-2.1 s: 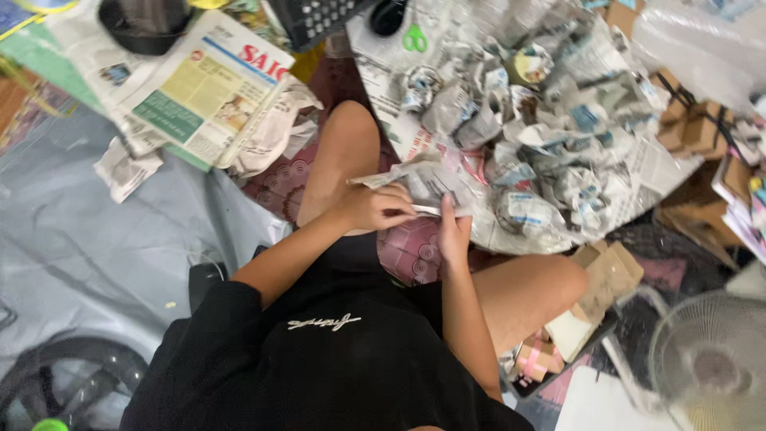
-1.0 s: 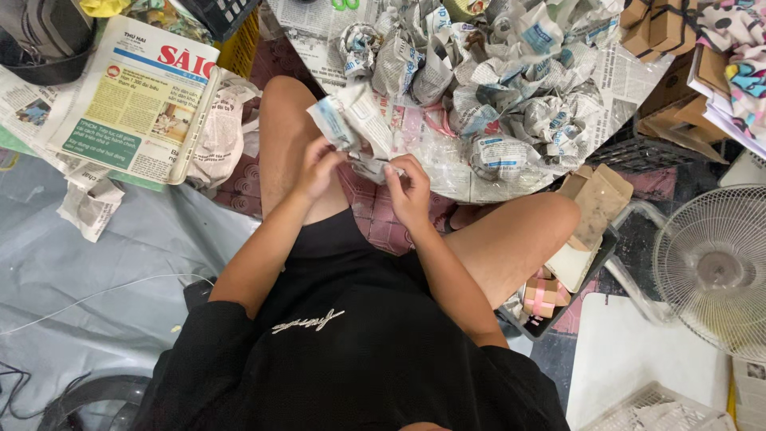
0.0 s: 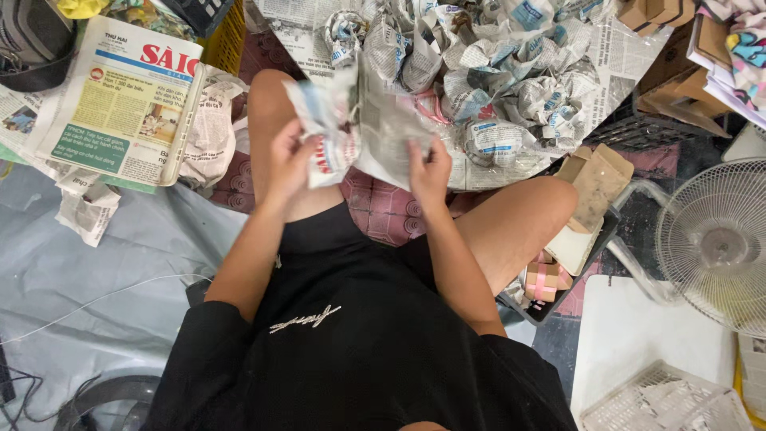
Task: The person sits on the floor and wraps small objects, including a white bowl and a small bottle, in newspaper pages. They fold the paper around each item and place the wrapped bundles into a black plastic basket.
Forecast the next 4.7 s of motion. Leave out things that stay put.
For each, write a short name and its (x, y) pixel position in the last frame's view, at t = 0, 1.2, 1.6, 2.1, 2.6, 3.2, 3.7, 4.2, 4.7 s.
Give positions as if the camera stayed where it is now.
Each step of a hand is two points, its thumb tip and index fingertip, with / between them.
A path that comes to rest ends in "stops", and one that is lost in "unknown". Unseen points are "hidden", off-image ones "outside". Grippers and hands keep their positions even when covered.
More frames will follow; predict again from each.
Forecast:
newspaper sheet with red SAIGON masthead: (357, 132) (303, 120) (288, 113) (282, 114) (285, 121) (291, 144) (298, 145) (324, 139) (323, 145)
small white bowl: hidden hidden hidden outside outside (296, 123) (302, 137) (303, 142) (297, 143)
left hand: (316, 140)/(319, 127) (339, 145)/(332, 100) (343, 137)/(341, 99) (338, 131)/(339, 97) (339, 139)/(340, 105) (325, 199)/(328, 175) (228, 125)/(231, 123) (302, 162)/(297, 148) (301, 159)/(287, 142)
right hand: (411, 143)/(412, 142) (361, 91)/(365, 58) outside outside outside (305, 155)/(306, 136) (311, 166)/(309, 153) (328, 150)/(334, 128) (353, 124)/(351, 114)

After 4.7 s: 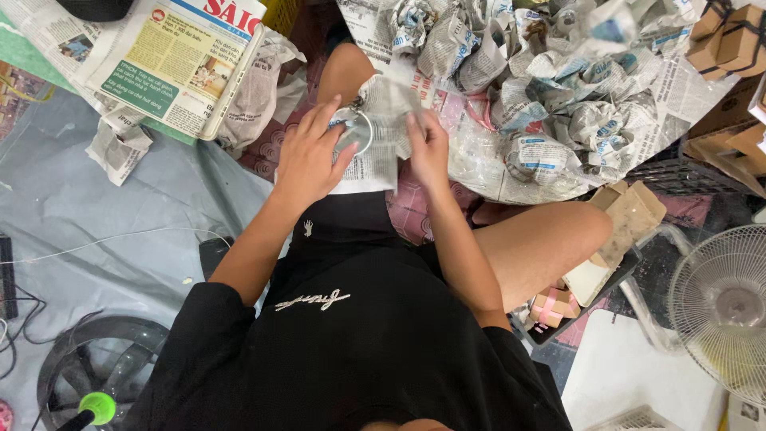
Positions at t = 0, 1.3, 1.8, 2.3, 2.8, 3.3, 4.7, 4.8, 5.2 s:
newspaper sheet with red SAIGON masthead: (373, 138) (345, 146) (336, 146) (341, 142) (344, 135) (355, 119) outside outside outside
left hand: (352, 149)/(341, 129) (341, 112)/(349, 101) (343, 115)/(351, 97) (298, 151)/(323, 137) (321, 151)/(325, 149) (345, 128)/(341, 116) outside outside outside
right hand: (406, 122)/(405, 111) (387, 139)/(379, 138) (344, 183)/(338, 143) (361, 167)/(352, 144) (351, 155)/(349, 145) (350, 171)/(347, 147) (405, 129)/(424, 94) (401, 129)/(419, 94) (379, 142)/(391, 107)

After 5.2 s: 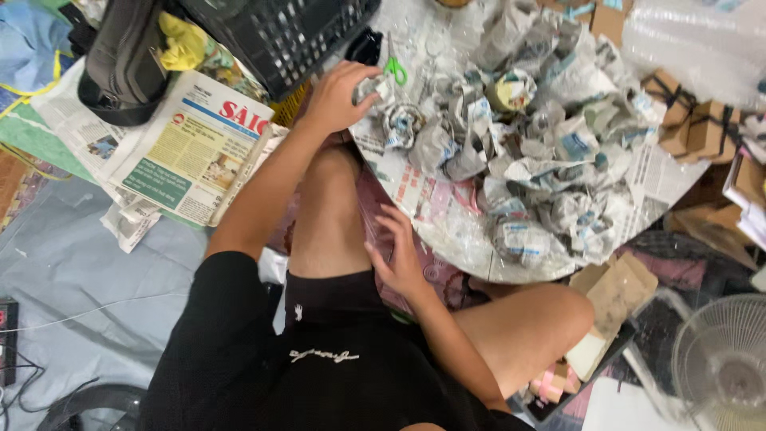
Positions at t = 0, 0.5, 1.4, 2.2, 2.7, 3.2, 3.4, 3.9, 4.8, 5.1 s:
left hand: (377, 94)/(378, 71) outside outside unknown
right hand: (369, 246)/(380, 217) (343, 242)/(354, 211) (356, 236)/(366, 208) (358, 235)/(367, 210) (358, 232)/(366, 207) (357, 231)/(365, 206) (359, 225)/(366, 201) (358, 206)/(365, 181) (341, 203)/(344, 177) (345, 207)/(351, 181)

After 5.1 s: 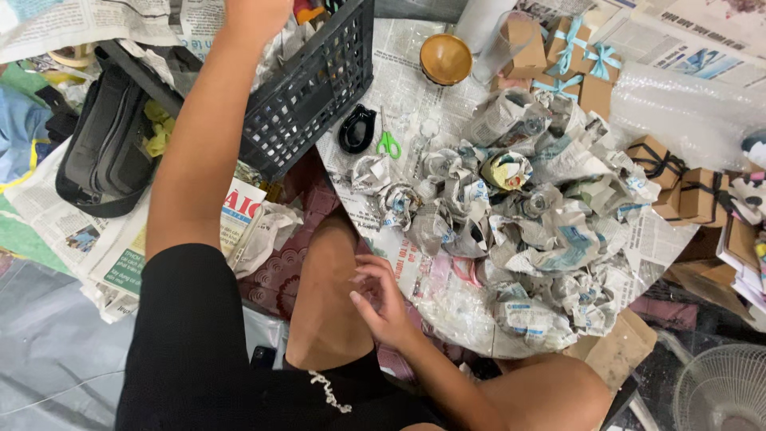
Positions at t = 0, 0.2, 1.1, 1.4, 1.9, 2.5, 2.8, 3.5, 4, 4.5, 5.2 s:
white newspaper piece with blue stripe: hidden hidden (432, 287) (437, 255) (432, 256) (433, 256) (426, 276) (367, 345) (346, 348) (339, 350) (334, 365)
small clear glass bottle: (429, 126) (429, 126) (429, 126) (429, 126) (429, 126) (490, 151) (436, 265) (374, 314) (362, 323) (348, 324) (345, 342)
right hand: (354, 298)/(359, 272) (365, 297)/(371, 272) (447, 287)/(455, 274) (446, 275)/(472, 249) (437, 148)/(455, 112) (464, 151)/(487, 143) (446, 274)/(462, 255) (382, 328)/(392, 307) (367, 332)/(376, 312) (355, 331)/(364, 313) (351, 349)/(345, 339)

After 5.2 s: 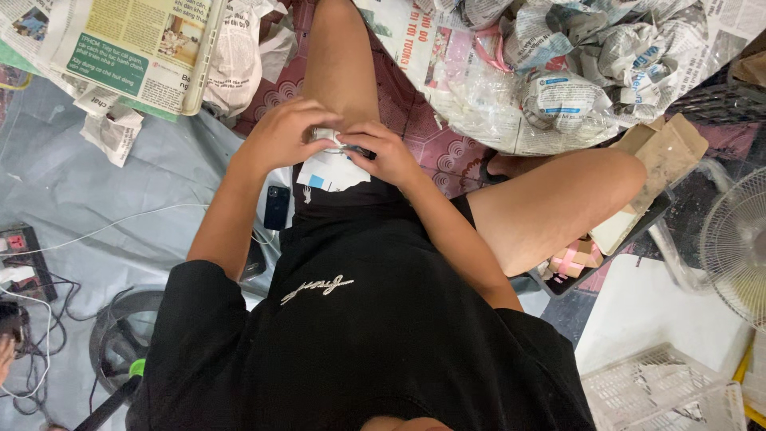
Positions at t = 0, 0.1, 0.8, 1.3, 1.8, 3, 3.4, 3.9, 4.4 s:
white newspaper piece with blue stripe: (332, 166) (332, 167) (334, 173) (335, 172) (337, 193) outside outside outside hidden
small clear glass bottle: (341, 142) (339, 143) (338, 161) hidden hidden outside outside hidden hidden
left hand: (329, 147)/(331, 125) (331, 152)/(334, 132) (326, 168)/(330, 154) (324, 181)/(333, 167) (323, 201)/(329, 190) outside outside outside outside
right hand: (349, 155)/(341, 138) (350, 157)/(340, 141) (345, 165)/(348, 152) (342, 181)/(338, 160) (349, 207)/(337, 192) (548, 42)/outside (533, 53)/(576, 14) (516, 54)/(554, 16) (503, 65)/(530, 33)

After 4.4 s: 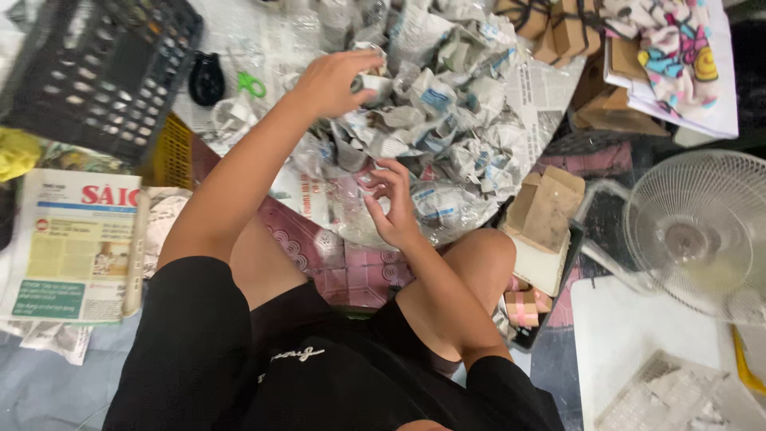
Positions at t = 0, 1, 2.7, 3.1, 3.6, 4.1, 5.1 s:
crumpled newspaper scrap with orange patch: hidden hidden outside (298, 224) (332, 260) (320, 265) (333, 255)
left hand: (371, 97)/(382, 62) outside outside (268, 204)/(269, 194) (334, 286)/(318, 255) (306, 277)/(303, 259) (302, 286)/(292, 264)
right hand: (367, 196)/(374, 172) (203, 241)/(185, 202) (240, 220)/(234, 179) (322, 227)/(324, 198) (347, 253)/(348, 260) (341, 252)/(341, 253) (357, 242)/(347, 232)

